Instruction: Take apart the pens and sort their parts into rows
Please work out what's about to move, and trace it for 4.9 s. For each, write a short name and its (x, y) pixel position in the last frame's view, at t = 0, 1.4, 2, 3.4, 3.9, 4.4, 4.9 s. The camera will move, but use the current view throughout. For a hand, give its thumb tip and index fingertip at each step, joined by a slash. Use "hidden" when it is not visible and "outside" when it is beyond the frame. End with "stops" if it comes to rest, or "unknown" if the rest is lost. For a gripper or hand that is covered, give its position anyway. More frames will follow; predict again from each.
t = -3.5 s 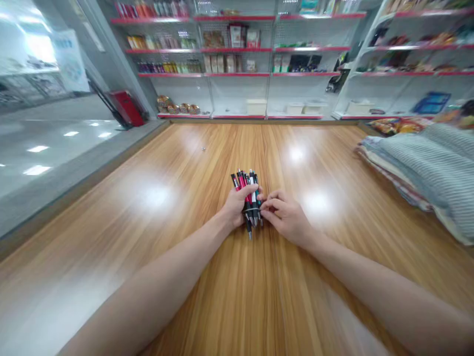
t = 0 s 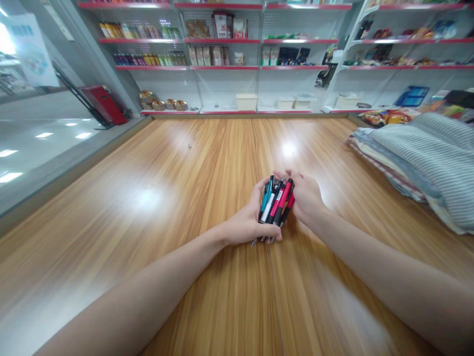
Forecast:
bunch of pens: (275, 204) (281, 193) (294, 185) (282, 200) (272, 201) (259, 208) (262, 212)
gray elastic band: hidden (271, 199) (260, 201) hidden (158, 176) stops
left hand: (284, 237)/(273, 181) (262, 194)/(269, 197) (261, 197)/(258, 203) unknown
right hand: (291, 167)/(289, 171) (283, 176)/(281, 181) (298, 169)/(300, 175) (278, 183)/(275, 182) (269, 185)/(269, 186) (264, 195)/(261, 178) (271, 203)/(266, 175)

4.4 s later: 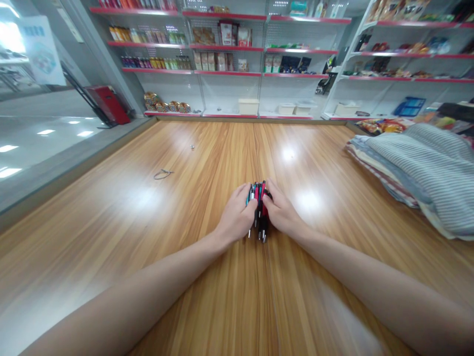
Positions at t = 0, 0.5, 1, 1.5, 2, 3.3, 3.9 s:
bunch of pens: (258, 208) (261, 212) (261, 209) (250, 209) (232, 202) (231, 201) (217, 192)
left hand: (257, 199)/(259, 185) (269, 222)/(277, 193) (269, 222)/(275, 212) (255, 218)/(261, 207) (238, 209)/(246, 201) (242, 215)/(247, 208) (219, 209)/(225, 202)
right hand: (263, 195)/(261, 180) (270, 204)/(266, 177) (291, 188)/(284, 184) (269, 206)/(260, 202) (260, 209)/(254, 209) (262, 197)/(262, 206) (266, 196)/(267, 207)

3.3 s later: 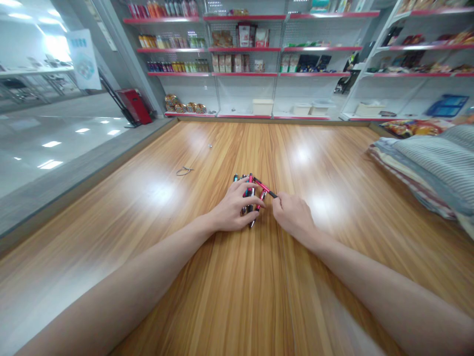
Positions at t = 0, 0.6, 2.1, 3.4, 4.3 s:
bunch of pens: (249, 200) (235, 190) (224, 187) stops
red pen with black grip: (266, 189) (266, 186) (262, 195) (295, 190) (291, 202)
left hand: (257, 214)/(263, 208) (235, 208)/(241, 201) (264, 196)/(270, 204) (272, 209)/(273, 205) (261, 209)/(256, 221)
right hand: (277, 198)/(277, 207) (282, 198)/(282, 209) (264, 218)/(256, 226) (275, 203)/(273, 204) (277, 202)/(276, 209)

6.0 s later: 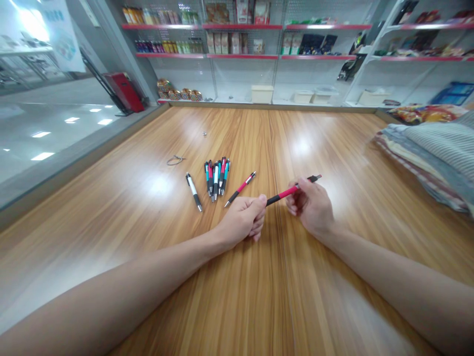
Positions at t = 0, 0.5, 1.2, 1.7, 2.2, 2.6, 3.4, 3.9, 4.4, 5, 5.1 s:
red pen with black grip: (289, 192) (261, 205) (253, 188) (251, 184) stops
left hand: (267, 197)/(254, 220) (253, 182)/(255, 194) (253, 180)/(252, 183) (258, 187)/(259, 179) (257, 186)/(253, 188) (264, 192)/(257, 190) (257, 184)/(261, 190) stops
right hand: (300, 179)/(292, 192) (267, 210)/(266, 237) (271, 200)/(278, 219) (269, 201)/(270, 221) (271, 201)/(265, 217) (270, 196)/(275, 216) (273, 198)/(266, 214) (274, 197)/(267, 217) (272, 201)/(270, 218) (272, 199)/(268, 215) (271, 200)/(267, 215)

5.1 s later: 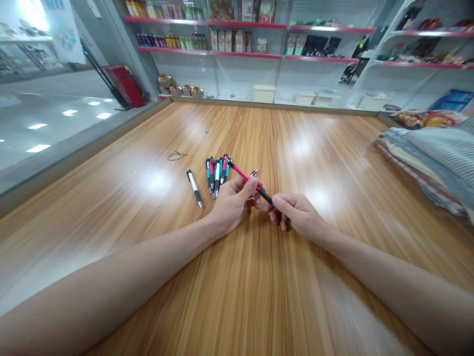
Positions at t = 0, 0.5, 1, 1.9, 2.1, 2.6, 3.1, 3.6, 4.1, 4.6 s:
left hand: (258, 179)/(262, 186) (258, 179)/(261, 187) (258, 180)/(261, 186) (264, 188)/(259, 187) (264, 190)/(260, 188) (263, 188)/(259, 185) (270, 197)/(269, 195) (265, 187)/(264, 190) (270, 191)/(269, 195) (261, 186)/(261, 189)
right hand: (273, 198)/(268, 213) (271, 202)/(272, 212) (267, 207)/(271, 213) (276, 195)/(268, 215) (275, 200)/(274, 219) (274, 200)/(274, 218) (275, 201)/(283, 221) (271, 203)/(276, 220) (272, 201)/(276, 219) (301, 330)/(332, 345)

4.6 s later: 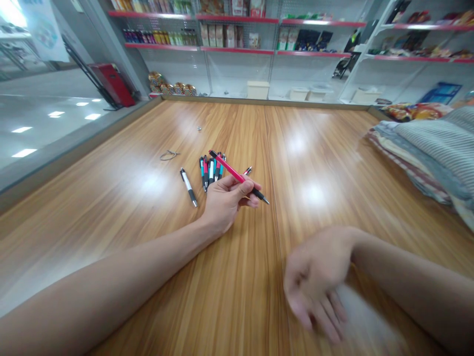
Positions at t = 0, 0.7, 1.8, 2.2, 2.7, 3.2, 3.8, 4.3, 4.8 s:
red pen with black grip: (239, 178) (250, 185) (246, 178) (247, 180) (247, 179) (249, 179) (249, 178) (245, 178) (243, 177)
silver pen tip: (267, 202) (272, 217) (270, 208) (269, 206) hidden hidden hidden (266, 207) (286, 182)
left hand: (255, 183)/(255, 186) (261, 191)/(262, 194) (266, 192)/(261, 189) (263, 189)/(259, 186) (264, 191)/(259, 188) (265, 191)/(261, 189) (264, 191)/(260, 188) (261, 188)/(258, 184) (258, 186)/(256, 183)
right hand: (295, 320)/(325, 333) (269, 204)/(270, 229) (261, 207)/(260, 219) (264, 209)/(268, 216) (268, 207)/(267, 216) (269, 203)/(262, 218) (265, 207)/(268, 216) (262, 212)/(270, 215) (290, 182)/(286, 181)

